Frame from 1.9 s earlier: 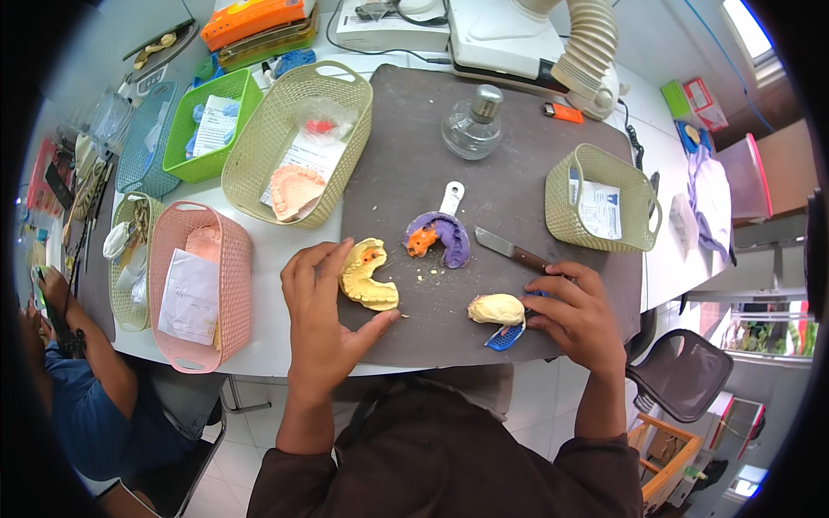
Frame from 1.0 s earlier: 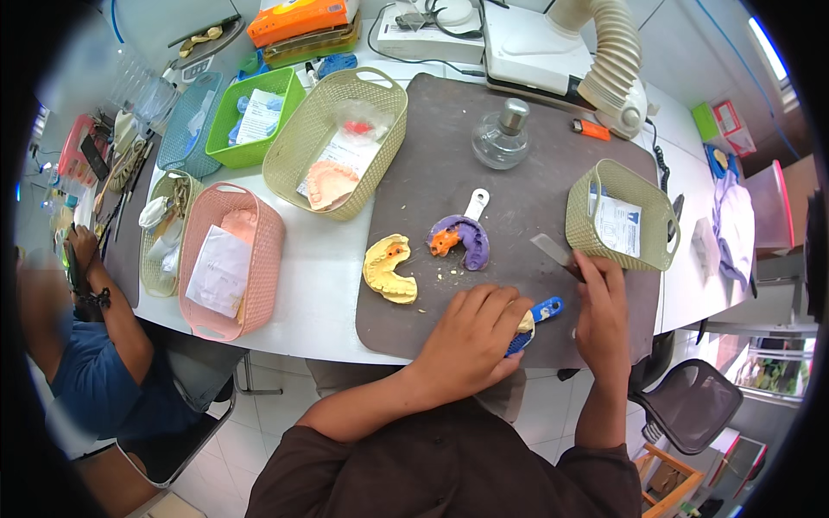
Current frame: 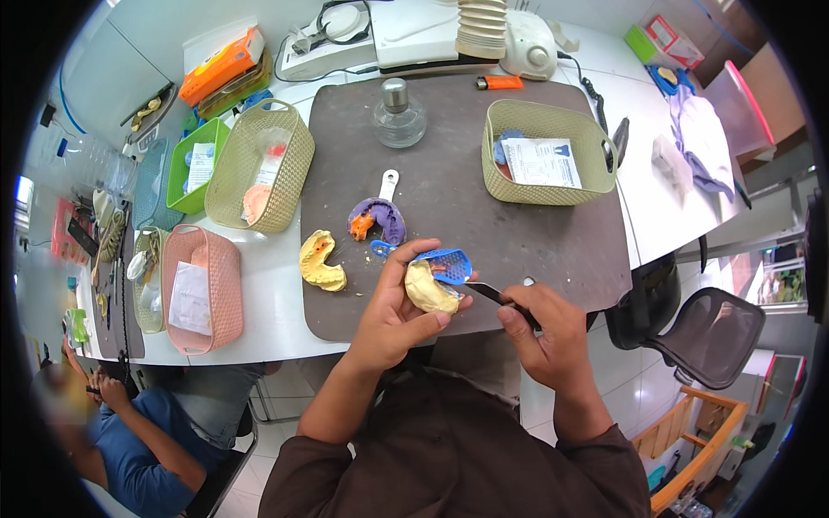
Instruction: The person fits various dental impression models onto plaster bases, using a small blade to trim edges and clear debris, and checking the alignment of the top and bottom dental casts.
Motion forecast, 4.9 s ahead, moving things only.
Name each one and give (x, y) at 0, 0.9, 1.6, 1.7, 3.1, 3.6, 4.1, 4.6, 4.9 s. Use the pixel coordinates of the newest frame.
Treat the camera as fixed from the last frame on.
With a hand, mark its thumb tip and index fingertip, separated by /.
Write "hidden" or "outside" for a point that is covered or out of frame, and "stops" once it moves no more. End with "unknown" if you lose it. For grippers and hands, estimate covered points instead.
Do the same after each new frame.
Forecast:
small knife with brown handle: (503, 300) (501, 308) (498, 314) (498, 312) (481, 295) (497, 285) (482, 290) (473, 290) (466, 285)
left hand: (451, 313)/(434, 236) (418, 296)/(435, 236) (443, 311)/(435, 233) (443, 310)/(433, 233) (449, 305)/(410, 238) (453, 303)/(424, 234) (443, 297)/(411, 228) (443, 304)/(405, 238) (445, 299)/(401, 243)
right hand: (500, 311)/(505, 297) (509, 321)/(513, 308) (509, 328)/(511, 315) (508, 327)/(511, 314) (491, 304)/(491, 298) (503, 294)/(501, 290) (496, 302)/(501, 293) (490, 305)/(490, 290) (488, 299)/(487, 280)

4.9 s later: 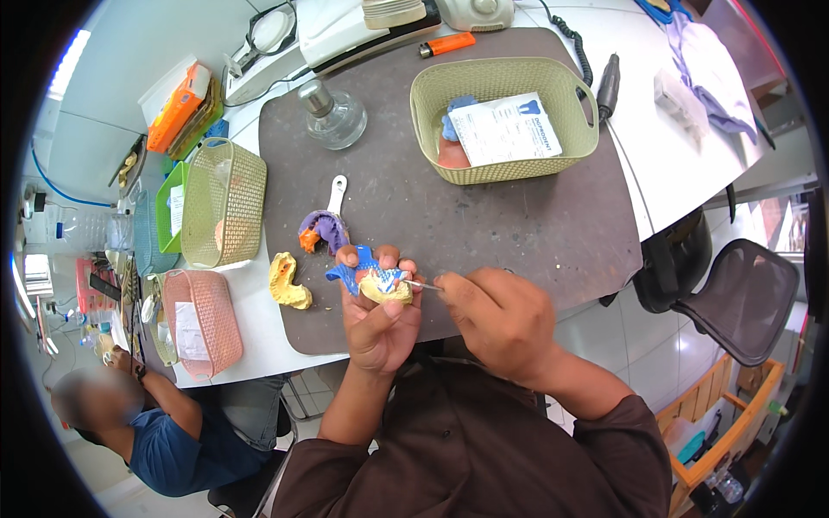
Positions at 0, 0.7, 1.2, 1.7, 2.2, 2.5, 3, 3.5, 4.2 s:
blue impression tray with pale yellow plaster: (381, 282) (387, 274) (386, 276) (388, 280) (390, 280) (388, 269) (452, 262) (443, 290) (391, 298)
small knife with brown handle: (433, 287) (435, 274) (432, 276) (434, 276) (436, 276) (477, 254) (518, 272) (507, 285) (512, 225)
left hand: (400, 312)/(349, 257) (412, 297)/(360, 251) (410, 301)/(359, 252) (408, 307)/(361, 251) (409, 308)/(363, 250) (423, 295)/(373, 233) (470, 324)/(447, 240) (458, 312)/(449, 260) (431, 326)/(405, 281)
right hand: (456, 302)/(447, 284) (471, 288)/(456, 271) (465, 284)/(455, 273) (452, 288)/(451, 278) (450, 283)/(453, 281) (471, 275)/(473, 257) (471, 295)/(480, 251) (453, 315)/(467, 267) (492, 247)/(491, 239)

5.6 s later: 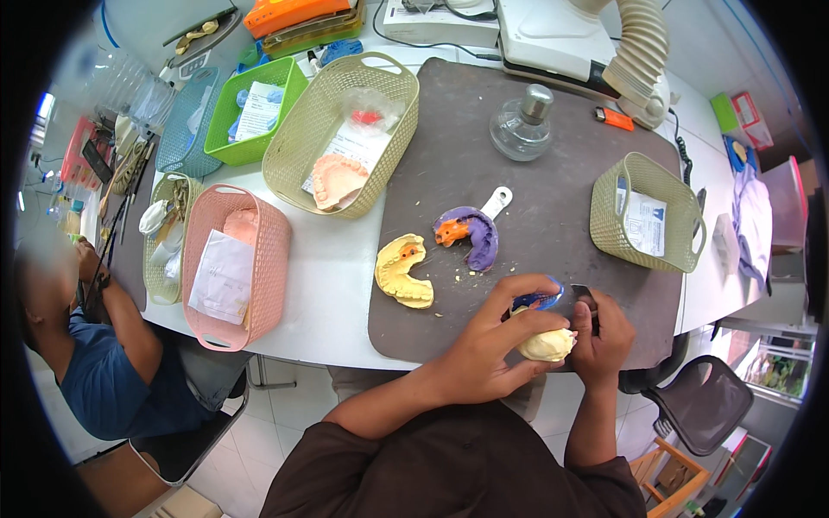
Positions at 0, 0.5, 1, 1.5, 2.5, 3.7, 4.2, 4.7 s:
yellow horseshoe-shaped dental cast: (400, 272) (400, 272) (400, 272) (400, 272) (405, 263) (496, 373) (499, 377) (492, 369)
blue impression tray with pale yellow plaster: (545, 334) (541, 323) (557, 312) (563, 319) stops
small knife with brown handle: (587, 302) (576, 302) (602, 321) stops
light blue dental cast: (619, 192) (619, 192) (619, 192) (616, 204) (686, 173) (533, 372) (537, 376) (537, 364)
left hand: (551, 363)/(561, 326) (543, 342)/(552, 322) (540, 341)/(567, 310) (451, 340)/(403, 269) (449, 323)/(418, 215) (521, 395)/(513, 328) (526, 396)/(515, 338) (530, 403)/(473, 330)
right hand: (579, 304)/(585, 293) (581, 314)/(591, 294) (639, 233)/(640, 191) (616, 220)/(624, 202) (679, 183)/(682, 146) (535, 381)/(528, 381) (534, 376)/(530, 380) (535, 369)/(532, 367)

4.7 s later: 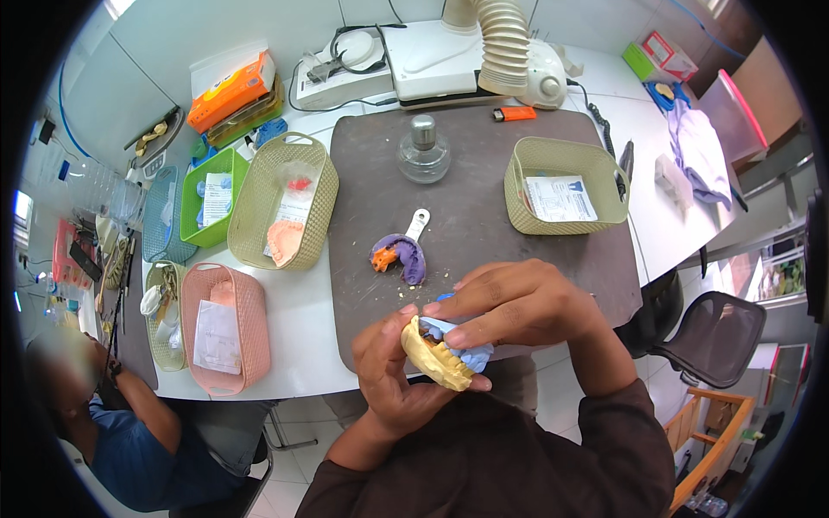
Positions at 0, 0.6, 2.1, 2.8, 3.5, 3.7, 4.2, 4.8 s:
yellow horseshoe-shaped dental cast: (433, 359) (440, 372) (439, 304) (427, 318) (424, 362) (422, 362) (436, 347) (444, 328)
light blue dental cast: (460, 343) (459, 349) (451, 279) (443, 293) (455, 322) (453, 322) (451, 320) (458, 297)
left hand: (489, 385)/(394, 326) (491, 364)/(418, 369) (344, 280)/(458, 260) (341, 288)/(453, 264) (351, 356)/(454, 282) (350, 358)/(450, 278) (334, 332)/(444, 274) (340, 306)/(458, 270)
right hand: (474, 352)/(449, 344) (481, 353)/(460, 363) (423, 259)/(476, 263) (410, 271)/(478, 273) (444, 333)/(482, 293) (443, 336)/(480, 294) (434, 308)/(477, 290) (428, 285)/(465, 286)

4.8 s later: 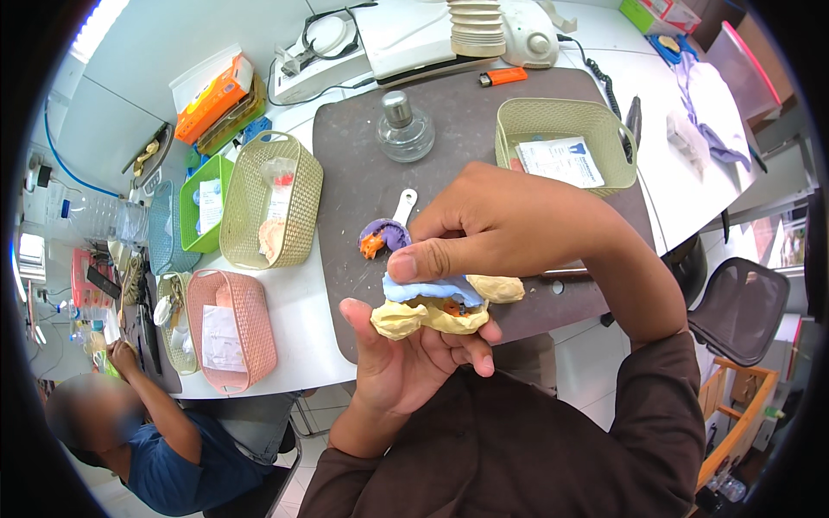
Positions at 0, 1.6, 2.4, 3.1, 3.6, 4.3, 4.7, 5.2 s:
yellow horseshoe-shaped dental cast: (427, 319) (406, 305) (399, 317) (392, 333) (394, 339) (394, 323) (394, 306) (355, 283)
light blue dental cast: (431, 287) (427, 284) (412, 292) (412, 309) (410, 313) (404, 297) (412, 283) (322, 167)
left hand: (318, 302)/(441, 254) (461, 349)/(377, 250) (424, 305)/(393, 325) (422, 337)/(382, 346) (431, 352)/(357, 335) (419, 321)/(347, 316) (438, 293)/(398, 310) (395, 303)/(322, 268)
right hand: (388, 280)/(447, 272) (464, 327)/(401, 243) (447, 312)/(412, 277) (444, 331)/(406, 300) (440, 340)/(409, 299) (435, 318)/(404, 280) (438, 314)/(407, 269) (338, 156)/(325, 142)

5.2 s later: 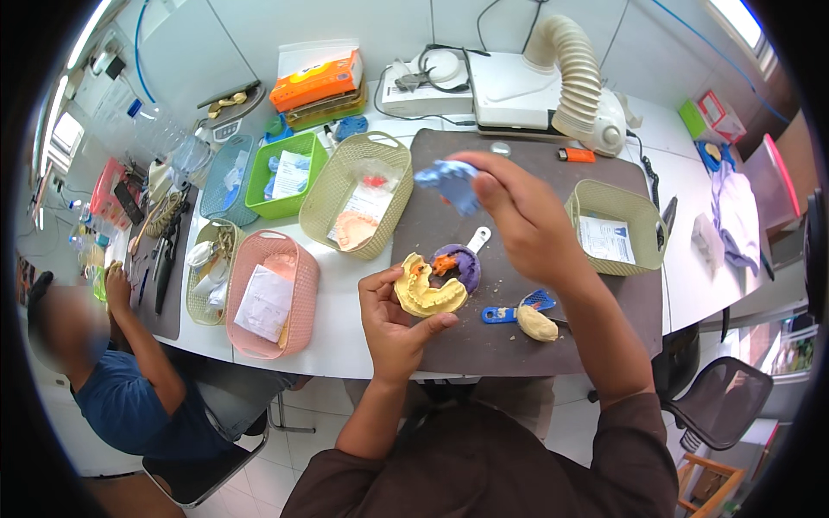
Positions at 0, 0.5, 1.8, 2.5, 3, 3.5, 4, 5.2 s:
yellow horseshoe-shaped dental cast: (425, 290) (423, 299) (627, 225) (602, 240) stops
light blue dental cast: (449, 183) (587, 166) hidden hidden hidden hidden hidden hidden
white tray with purple and orange impression: (459, 264) (459, 264) (459, 264) (459, 264) (460, 257) (639, 220) (644, 222) (627, 192)
left hand: (457, 317)/(398, 269) (452, 319)/(398, 269) (628, 249)/(612, 198) (621, 229)/(607, 179) (468, 281)/(455, 225) (622, 249)/(644, 177) (616, 249)/(654, 179) (599, 220)/(633, 156)
right hand: (472, 180)/(454, 164) (600, 151)/(590, 146) (580, 332)/(585, 315) stops

